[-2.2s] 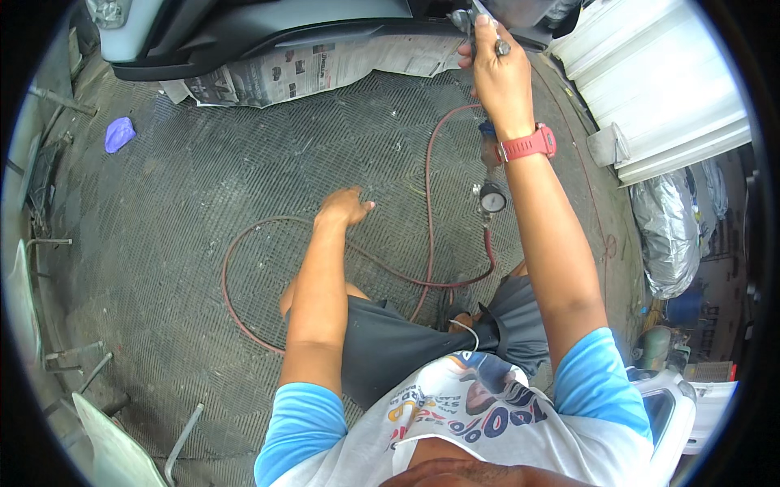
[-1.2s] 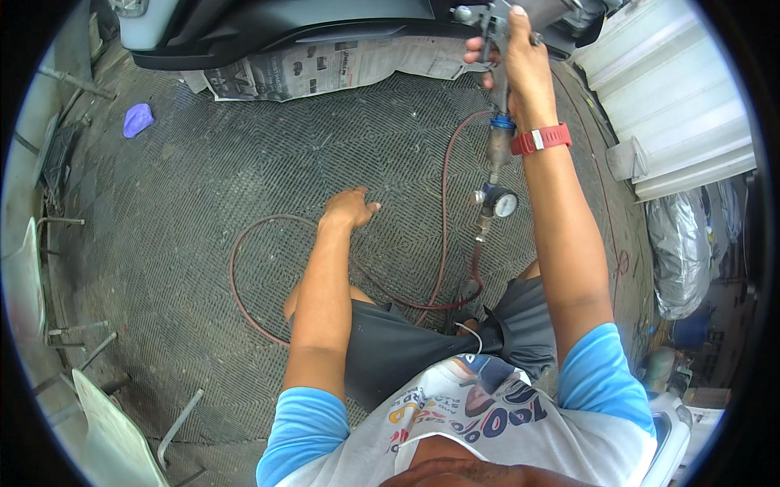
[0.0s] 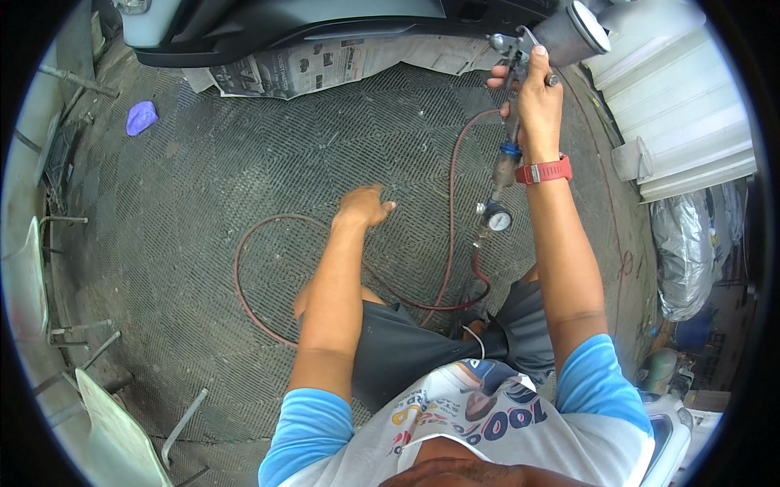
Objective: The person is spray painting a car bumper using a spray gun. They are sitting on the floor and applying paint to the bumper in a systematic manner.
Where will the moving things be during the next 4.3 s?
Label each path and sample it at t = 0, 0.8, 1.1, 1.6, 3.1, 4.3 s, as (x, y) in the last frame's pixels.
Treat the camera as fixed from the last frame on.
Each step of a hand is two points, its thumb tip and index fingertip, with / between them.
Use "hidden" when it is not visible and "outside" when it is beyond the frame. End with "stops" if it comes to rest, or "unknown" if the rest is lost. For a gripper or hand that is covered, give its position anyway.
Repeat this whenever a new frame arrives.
metal spray gun with paint cup: (524, 58) (294, 37) (275, 46) (353, 11) outside outside
red air hose: (439, 308) (432, 264) (431, 252) (468, 202) (434, 249) (405, 289)
left hand: (394, 204)/(377, 186) (364, 215)/(345, 196) (358, 221)/(339, 201) (353, 224)/(334, 205) (341, 216)/(323, 201) (347, 207)/(330, 189)
right hand: (536, 45)/(505, 57) (285, 38)/(287, 24) (268, 49)/(265, 38) (354, 20)/outside unknown

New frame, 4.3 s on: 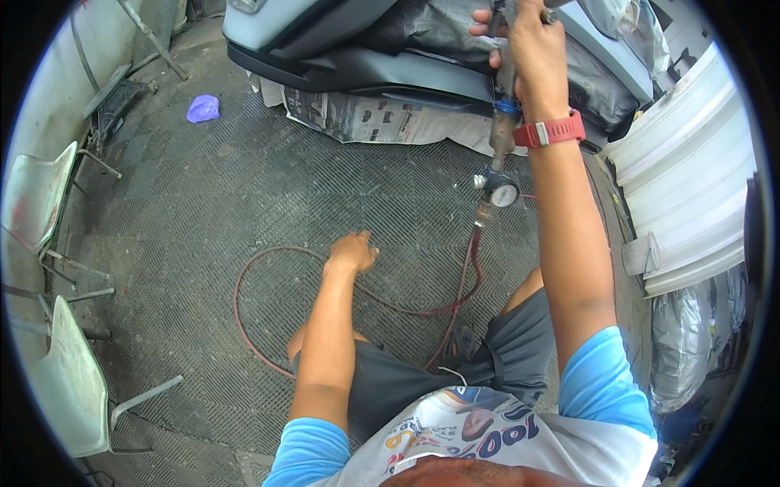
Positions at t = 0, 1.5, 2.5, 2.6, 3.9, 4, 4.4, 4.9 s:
metal spray gun with paint cup: (507, 30) (487, 195) (437, 160) (437, 148) (468, 38) (463, 35) (412, 36) (436, 40)
red air hose: (424, 313) (539, 233) (523, 176) (519, 170) (370, 226) (365, 228) (346, 247) (350, 246)
left hand: (375, 250)/(363, 232) (481, 227)/(487, 196) (414, 182)/(400, 172) (392, 177)/(384, 173) (408, 124)/(412, 131) (404, 122)/(408, 129) (374, 130)/(378, 139) (380, 131)/(395, 137)
right hand: outside (469, 215)/(465, 169) (468, 184)/(417, 148) (476, 168)/(418, 134) (506, 27)/(444, 28) (502, 27)/(439, 30) (432, 21)/(420, 18) (459, 30)/(431, 23)

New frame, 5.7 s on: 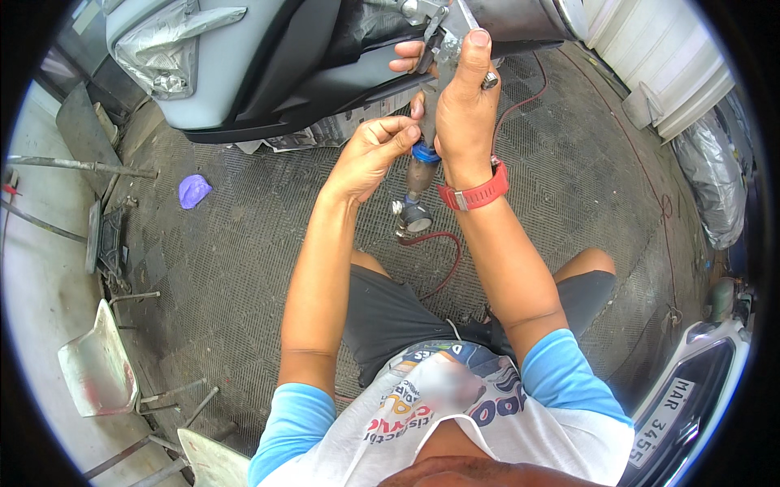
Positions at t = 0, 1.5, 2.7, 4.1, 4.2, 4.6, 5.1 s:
metal spray gun with paint cup: (446, 44) (279, 138) (368, 166) (369, 160) (378, 159) (393, 115) (420, 89)
red air hose: (451, 270) (407, 295) (440, 238) (466, 229) (472, 225) hidden hidden
left hand: (417, 128)/(425, 136) (330, 207)/(338, 193) (351, 265)/(334, 259) (354, 287)/(336, 285) (354, 286)/(336, 285) (350, 288)/(332, 286) (347, 288)/(328, 288)
right hand: (488, 29)/(417, 37) (267, 149)/(274, 129) (368, 182)/(364, 143) (363, 177)/(360, 144) (373, 174)/(367, 141) (396, 122)/(380, 101) (437, 95)/(398, 85)

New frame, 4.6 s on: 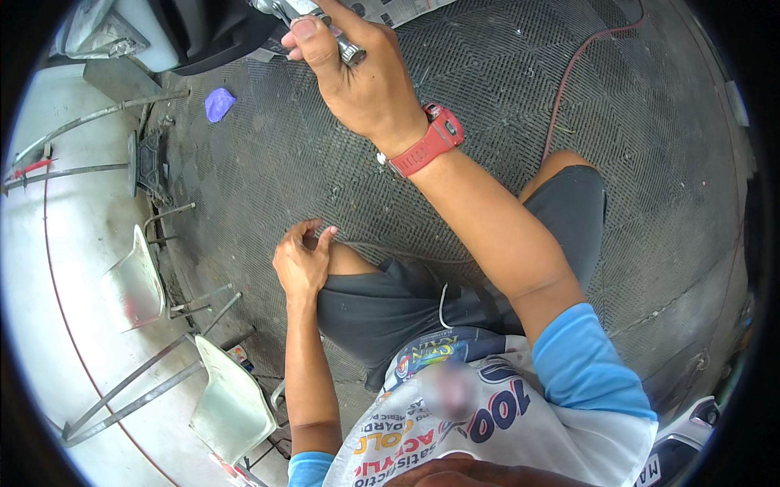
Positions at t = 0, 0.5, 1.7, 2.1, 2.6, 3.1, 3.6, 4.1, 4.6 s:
metal spray gun with paint cup: (307, 17) outside outside (291, 80) (399, 41) (339, 58) outside (537, 11) (489, 35)
red air hose: hidden hidden (439, 277) (396, 279) (391, 260) (395, 253) (456, 252) (432, 267) (427, 272)
left hand: (332, 229)/(315, 224) (332, 228)/(313, 224) (350, 193)/(334, 183) (360, 184)/(346, 173) (358, 182)/(345, 171) (361, 180)/(350, 168) stops
right hand: (289, 32)/outside outside outside (280, 52)/(274, 64) (418, 30)/(378, 19) (328, 2)/(311, 10) outside outside (522, 19)/(471, 18)

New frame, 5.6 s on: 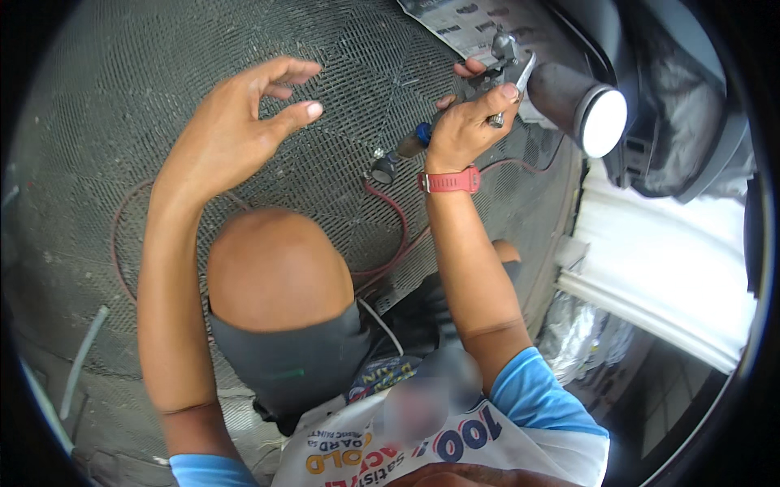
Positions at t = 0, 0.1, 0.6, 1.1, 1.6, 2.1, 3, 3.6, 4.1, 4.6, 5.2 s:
metal spray gun with paint cup: (512, 80) (491, 63) outside outside (483, 20) outside (553, 77) (579, 87) (613, 136) outside outside
red air hose: (392, 261) (383, 249) (347, 215) (333, 199) (371, 220) (336, 206) (398, 263) (510, 321) (503, 350) (313, 310) (180, 246)
left hand: (316, 113)/(311, 76) (298, 130)/(295, 100) (278, 273)/(274, 265) (286, 277)/(283, 272) (285, 287)/(282, 284) (282, 291)/(279, 290) (245, 268)/(242, 270) (435, 179)/(416, 147) (492, 172)/(487, 160) (312, 16)/(315, 6) (304, 13)/(310, 2)
right hand: (516, 84)/(501, 59) (490, 65)/(481, 47) outside outside (458, 17)/(479, 12) outside (570, 102)/(520, 63) (584, 110)/(565, 61) (619, 164)/(595, 110) outside outside

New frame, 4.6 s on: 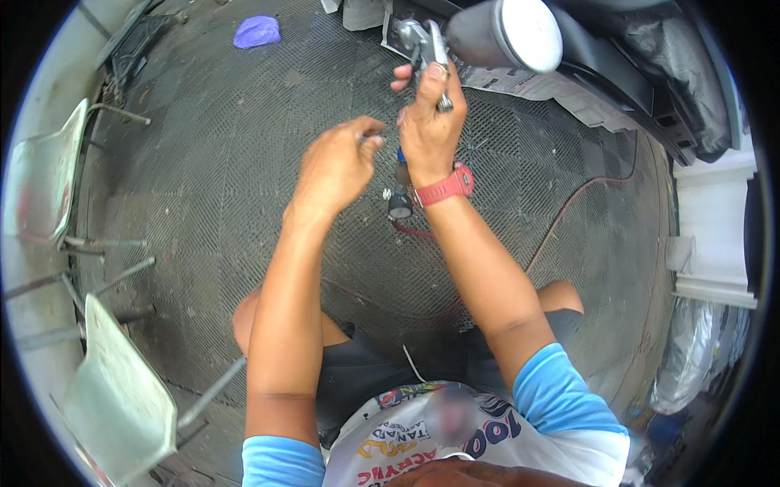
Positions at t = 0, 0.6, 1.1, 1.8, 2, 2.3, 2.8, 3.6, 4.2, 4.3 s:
metal spray gun with paint cup: (434, 51) (445, 65) (374, 11) outside outside (250, 20) (191, 69) (292, 48) (271, 28) (272, 26)
red air hose: (414, 318) (333, 289) (316, 197) (337, 224) (319, 226) (293, 219) (299, 220) (280, 192) (285, 173) (287, 174)
left hand: (377, 142)/(376, 131) (372, 129)/(373, 117) (286, 129)/(284, 119) (265, 129)/(260, 116) (267, 126)/(261, 113) (254, 94)/(232, 60) (195, 71)/(211, 74) (286, 49)/(308, 69) (255, 20)/(278, 32) (255, 18)/(277, 30)
right hand: (427, 65)/(424, 43) (433, 70)/(442, 60) (369, 6)/(370, 16) outside outside (223, 42)/outside (350, 240)/(383, 146) (382, 145)/(418, 137) (481, 130)/(493, 146) (483, 130)/(495, 146)

